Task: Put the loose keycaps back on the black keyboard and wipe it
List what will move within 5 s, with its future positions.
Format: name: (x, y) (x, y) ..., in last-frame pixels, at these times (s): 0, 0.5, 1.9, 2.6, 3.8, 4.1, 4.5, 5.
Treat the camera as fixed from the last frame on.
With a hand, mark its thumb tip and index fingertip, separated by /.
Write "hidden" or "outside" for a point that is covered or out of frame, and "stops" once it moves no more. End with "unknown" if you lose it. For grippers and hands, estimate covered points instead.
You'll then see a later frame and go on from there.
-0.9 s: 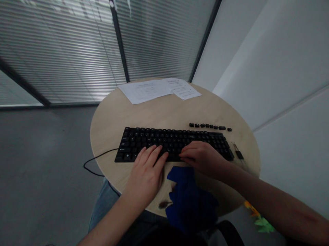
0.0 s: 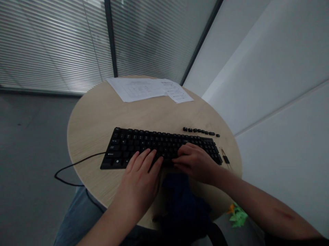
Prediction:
black keycap: (190, 130) hidden (190, 129) (186, 159) (187, 160) (187, 159) (186, 160) hidden
right hand: (177, 160)/(175, 159) (186, 129)/(185, 128) (191, 129)/(190, 128) (189, 164)/(186, 164) (190, 162)/(187, 163) (190, 163)/(186, 163) (189, 165)/(186, 164) (196, 129)/(195, 128)

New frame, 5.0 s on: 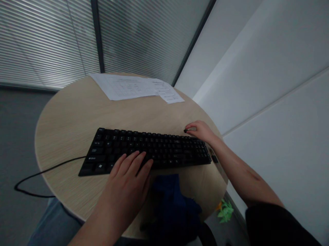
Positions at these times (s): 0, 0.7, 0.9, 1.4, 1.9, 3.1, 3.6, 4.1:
black keycap: (186, 131) (183, 160) (183, 161) hidden hidden hidden hidden hidden
black keycap: (190, 131) (190, 131) (190, 131) (190, 131) (193, 136) (187, 159) hidden hidden
black keycap: (194, 132) (194, 132) (194, 132) (194, 132) (194, 132) (194, 132) (193, 131) (195, 158)
right hand: (187, 130)/(186, 129) (185, 164)/(182, 164) (184, 164)/(182, 163) (195, 131)/(193, 129) (194, 139)/(192, 138) (189, 163)/(187, 164) (195, 131)/(194, 130) (197, 160)/(194, 161)

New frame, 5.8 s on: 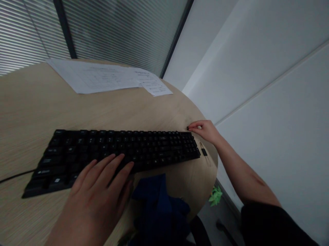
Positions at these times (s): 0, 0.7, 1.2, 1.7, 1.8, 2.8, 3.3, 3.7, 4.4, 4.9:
black keycap: (188, 128) (185, 156) hidden hidden hidden hidden hidden hidden hidden hidden
wide black keycap: (191, 128) (191, 128) (190, 128) (193, 153) (192, 153) (195, 150) hidden hidden hidden hidden
black keycap: (197, 129) (197, 129) (197, 129) (197, 129) (197, 129) (197, 129) (197, 129) (197, 152) stops
right hand: (189, 132)/(188, 131) (184, 160)/(184, 161) (191, 129)/(190, 127) (196, 158)/(192, 158) (195, 158)/(191, 158) (200, 149)/(195, 148) (198, 132)/(197, 130) (196, 155)/(194, 152) stops

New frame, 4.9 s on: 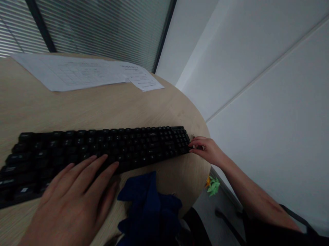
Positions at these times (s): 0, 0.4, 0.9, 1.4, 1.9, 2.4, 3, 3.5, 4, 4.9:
blue cleaning cloth: (148, 210) (148, 210) (147, 221) (193, 150) (160, 140) (26, 153) (36, 148) (31, 144) (145, 130) (157, 130)
left hand: (114, 186)/(119, 164) (115, 183)/(118, 165) (117, 244)/(126, 224) (115, 209)/(117, 201) (47, 198)/(34, 140) (37, 202)/outside (43, 199)/(27, 149) (38, 191)/(23, 132) (58, 170)/(54, 121) (60, 162)/(51, 119)
right hand: (189, 150)/(188, 147) (190, 151)/(188, 151) outside/(136, 233) (209, 147)/(203, 133) (154, 158)/(149, 143) outside/(3, 152) (9, 169)/(11, 159) outside (153, 132)/(150, 130) (164, 132)/(160, 130)

